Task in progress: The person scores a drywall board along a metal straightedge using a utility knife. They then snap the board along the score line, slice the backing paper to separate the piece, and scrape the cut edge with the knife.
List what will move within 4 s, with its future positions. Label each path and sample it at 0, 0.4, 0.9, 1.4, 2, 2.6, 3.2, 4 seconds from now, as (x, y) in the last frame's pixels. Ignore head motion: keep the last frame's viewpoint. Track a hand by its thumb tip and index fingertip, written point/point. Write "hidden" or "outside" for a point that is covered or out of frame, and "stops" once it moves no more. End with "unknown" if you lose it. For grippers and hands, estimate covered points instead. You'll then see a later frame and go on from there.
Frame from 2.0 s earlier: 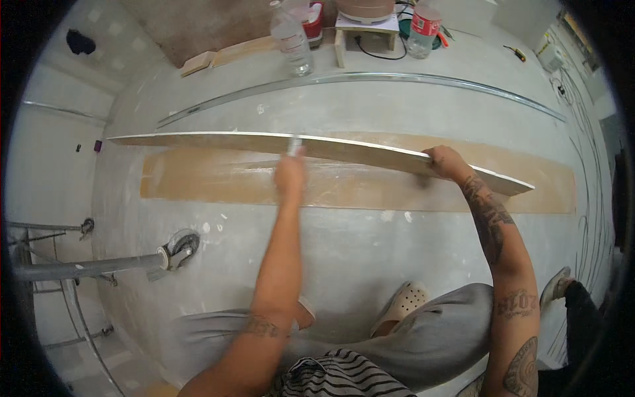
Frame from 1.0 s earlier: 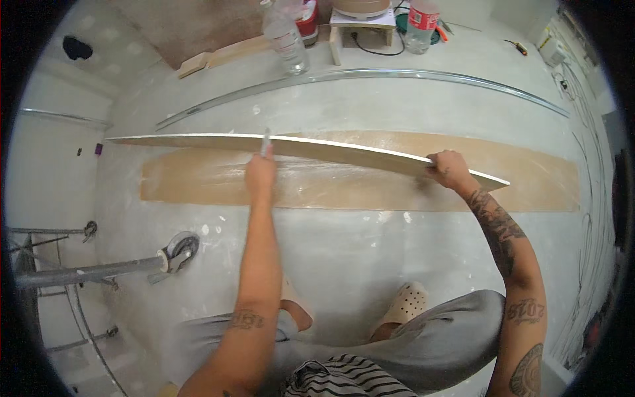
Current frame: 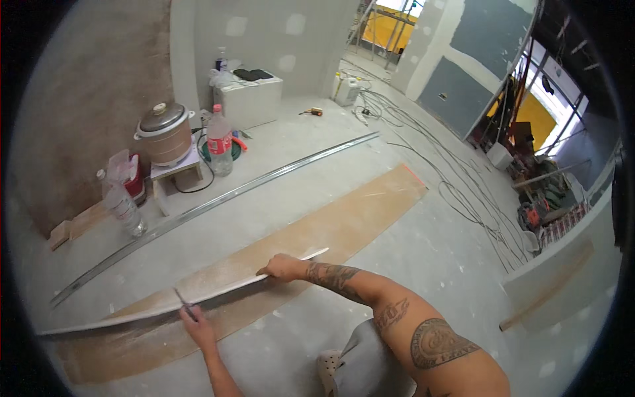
long narrow drywall strip: (203, 303) (161, 309) (156, 309) (164, 306) (158, 307) (159, 308) (165, 306) (167, 305)
metal utility knife: (186, 305) (136, 323) (143, 312) (151, 306) (142, 310) (135, 310) (151, 304) (235, 318)
left hand: (196, 304)/(189, 302) (140, 327)/(144, 325) (140, 309)/(153, 315) (144, 304)/(154, 310) (138, 307)/(144, 315) (132, 307)/(141, 308) (150, 301)/(158, 304) (214, 312)/(222, 307)
right hand: (270, 274)/(262, 269) (258, 277)/(253, 271) (258, 275)/(253, 269) (257, 275)/(254, 268) (257, 275)/(254, 268) (257, 275)/(254, 268) (257, 275)/(254, 268) (264, 273)/(259, 265)

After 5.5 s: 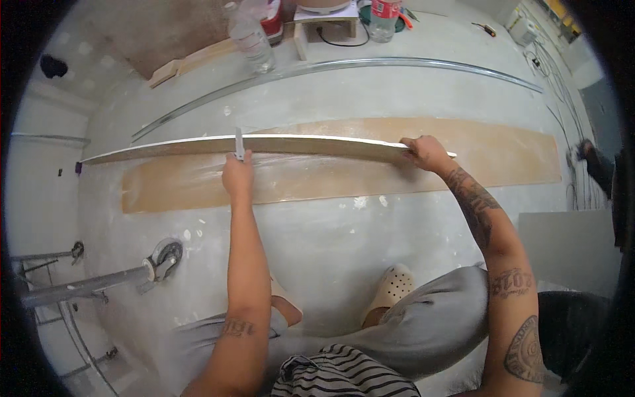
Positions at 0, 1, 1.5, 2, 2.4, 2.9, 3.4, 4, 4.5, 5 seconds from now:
long narrow drywall strip: (278, 144) (253, 143) (283, 156) (293, 146) (300, 145) (304, 146) (289, 147) (291, 156) (364, 150) (390, 127)
metal utility knife: (239, 146) (379, 152) (383, 181) (347, 149) (431, 173) (450, 160) (292, 164) (155, 182) (190, 149) (265, 120)
left hand: (251, 150)/(239, 153) (383, 168)/(371, 163) (386, 191)/(377, 183) (360, 162)/(350, 157) (433, 185)/(423, 178) (450, 173)/(440, 168) (355, 239)/(359, 228) (168, 188)/(160, 184) (193, 154)/(187, 144) (257, 127)/(251, 121)
right hand: (406, 151)/(406, 142) (386, 153)/(382, 121) (296, 160)/(294, 143) (291, 139)/(292, 140) (291, 141)/(291, 142) (288, 140)/(289, 142) (297, 143)/(294, 140) (380, 162)/(371, 151) (401, 155)/(394, 146) (480, 139)/(477, 126)

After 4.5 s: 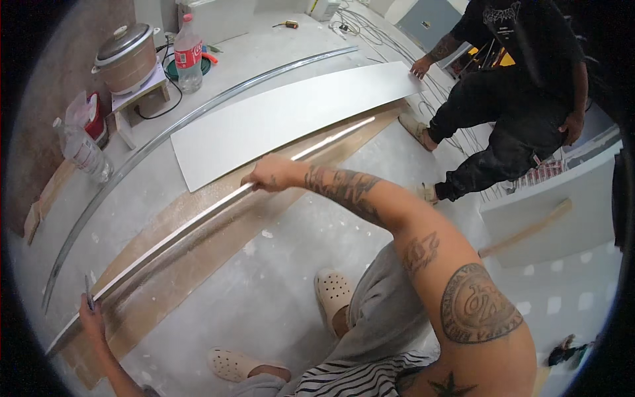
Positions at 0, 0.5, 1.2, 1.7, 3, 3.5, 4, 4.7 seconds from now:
long narrow drywall strip: (223, 203) (233, 169) (164, 218) (168, 227) (169, 228) (166, 255) (166, 254) (147, 262)
metal utility knife: (89, 295) (129, 230) (100, 249) (78, 320) (190, 218) (110, 307) (135, 276) (99, 333)
left hand: (94, 299)/(84, 292) (126, 241)/(118, 239) (112, 270)/(100, 265) (82, 321)/(88, 330) (194, 241)/(178, 235) (116, 304)/(117, 317) (151, 273)/(146, 284) (97, 334)/(101, 329)
right hand: (256, 187)/(246, 182) (316, 127)/(308, 117) (298, 126)/(292, 121) (316, 126)/(310, 122) (297, 140)/(291, 135) (223, 214)/(222, 207) (222, 212)/(225, 205) (262, 187)/(263, 181)

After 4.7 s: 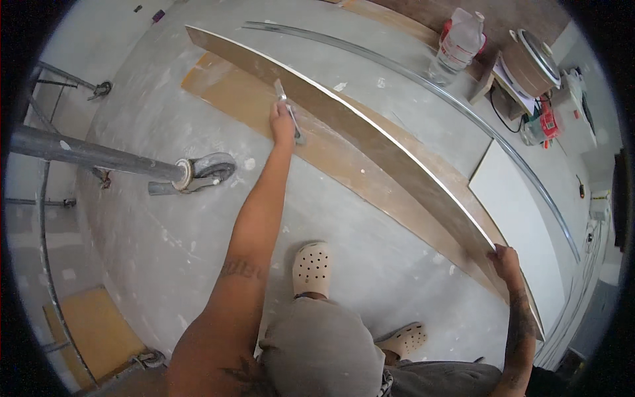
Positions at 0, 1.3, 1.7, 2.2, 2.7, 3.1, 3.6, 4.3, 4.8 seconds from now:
long narrow drywall strip: (382, 149) (385, 159) (384, 158) (385, 160) (386, 162) (385, 162) (386, 163) (388, 165) (390, 168)
metal utility knife: (285, 102) (302, 99) (316, 106) (303, 97) (340, 116) (302, 96) (312, 111) (312, 106) (317, 112)
left hand: (282, 99)/(290, 103) (296, 84)/(306, 90) (313, 96)/(322, 104) (303, 92)/(312, 102) (335, 112)/(335, 124) (305, 93)/(300, 103) (313, 107)/(317, 117) (311, 104)/(316, 114) (322, 110)/(324, 120)

